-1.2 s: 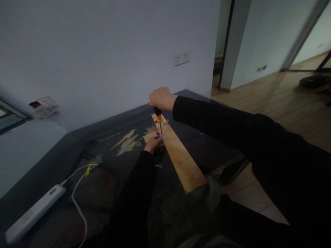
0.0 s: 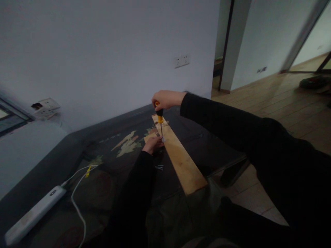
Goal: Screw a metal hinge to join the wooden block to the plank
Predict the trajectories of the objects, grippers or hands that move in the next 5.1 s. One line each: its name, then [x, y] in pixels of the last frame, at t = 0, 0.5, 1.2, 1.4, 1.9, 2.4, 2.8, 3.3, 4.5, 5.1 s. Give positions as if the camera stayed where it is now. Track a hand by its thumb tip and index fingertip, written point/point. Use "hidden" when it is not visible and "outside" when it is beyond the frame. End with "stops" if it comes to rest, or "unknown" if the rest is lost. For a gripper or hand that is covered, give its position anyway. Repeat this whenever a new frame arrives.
yellow and black screwdriver: [160, 118] [160, 118] [164, 111] [174, 111] [181, 119] [182, 120] [182, 120] [182, 120] [186, 117] [186, 118]
small metal screw: hidden hidden hidden hidden hidden hidden hidden [160, 162] [163, 140] [164, 139]
left hand: [162, 137]/[163, 139] [163, 138]/[162, 139] [164, 138]/[163, 139] [163, 137]/[163, 139] [159, 138]/[157, 138] [158, 170]/[158, 167] [160, 171]/[159, 168] [160, 163]/[159, 163] [163, 139]/[163, 138] [164, 140]/[164, 139]
right hand: [157, 111]/[155, 109] [157, 113]/[154, 110] [160, 103]/[161, 99] [175, 103]/[179, 102] [189, 114]/[191, 114] [189, 115]/[191, 115] [189, 115]/[192, 115] [190, 115]/[191, 115] [194, 109]/[196, 113] [194, 107]/[194, 109]

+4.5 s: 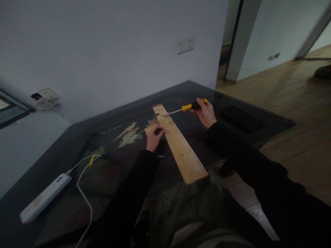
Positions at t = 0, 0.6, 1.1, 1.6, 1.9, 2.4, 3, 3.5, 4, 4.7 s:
yellow and black screwdriver: [188, 107] [188, 108] [184, 112] [174, 108] [162, 109] stops
right hand: [197, 98]/[199, 102] [197, 96]/[197, 98] [192, 100]/[193, 101] [173, 99]/[174, 94] [157, 101]/[153, 96] [149, 99]/[154, 92] [149, 102]/[154, 95] [147, 99]/[154, 94] [148, 99]/[154, 94] [147, 102]/[153, 96]

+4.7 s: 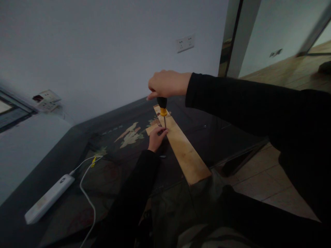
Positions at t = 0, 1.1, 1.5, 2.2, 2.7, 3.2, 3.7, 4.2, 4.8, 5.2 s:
right hand: [149, 101]/[155, 95] [151, 103]/[154, 96] [151, 102]/[154, 93] [157, 109]/[155, 101] [155, 109]/[153, 100] [159, 108]/[154, 103] [158, 105]/[155, 101] unknown

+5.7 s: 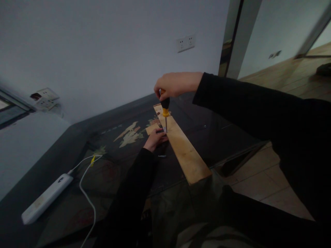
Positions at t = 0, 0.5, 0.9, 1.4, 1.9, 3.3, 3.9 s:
right hand: [159, 101]/[160, 97] [159, 103]/[158, 98] [160, 101]/[159, 95] [154, 99]/[159, 93] [157, 97]/[163, 93] [164, 104]/[161, 99] [163, 107]/[157, 104]

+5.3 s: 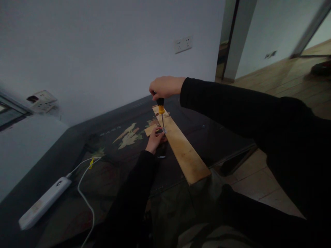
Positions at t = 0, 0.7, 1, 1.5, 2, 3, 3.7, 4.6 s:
yellow and black screwdriver: [161, 108] [160, 109] [160, 101] [176, 106] [183, 114] [184, 117] stops
left hand: [165, 132]/[163, 129] [165, 132]/[163, 128] [165, 132]/[163, 128] [164, 132]/[161, 129] [158, 131]/[159, 129] [152, 130]/[152, 128] [163, 129]/[161, 131] [154, 127]/[154, 124]
right hand: [154, 102]/[155, 98] [152, 107]/[153, 102] [154, 97]/[156, 93] [184, 102]/[184, 103] [185, 116]/[184, 113] [183, 120]/[183, 116] [164, 123]/[162, 121] [162, 135]/[161, 130]

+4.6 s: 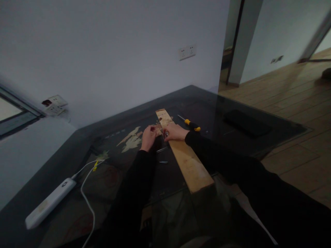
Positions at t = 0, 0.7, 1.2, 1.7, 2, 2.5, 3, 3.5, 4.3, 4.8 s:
small wooden block: [158, 132] [160, 140] [160, 141] [160, 141] stops
left hand: [157, 132]/[157, 129] [164, 144]/[160, 135] [166, 144]/[162, 134] [165, 144]/[162, 135] [165, 143]/[162, 135] [165, 144]/[161, 136] [165, 144]/[162, 137] [163, 144]/[161, 137] stops
right hand: [165, 140]/[164, 135] [166, 141]/[164, 135] [165, 140]/[164, 134] [165, 140]/[163, 134] [165, 139]/[163, 133] [165, 139]/[163, 134] [164, 134]/[163, 131] [162, 159]/[161, 158] [164, 159]/[165, 159] [161, 151]/[160, 151]

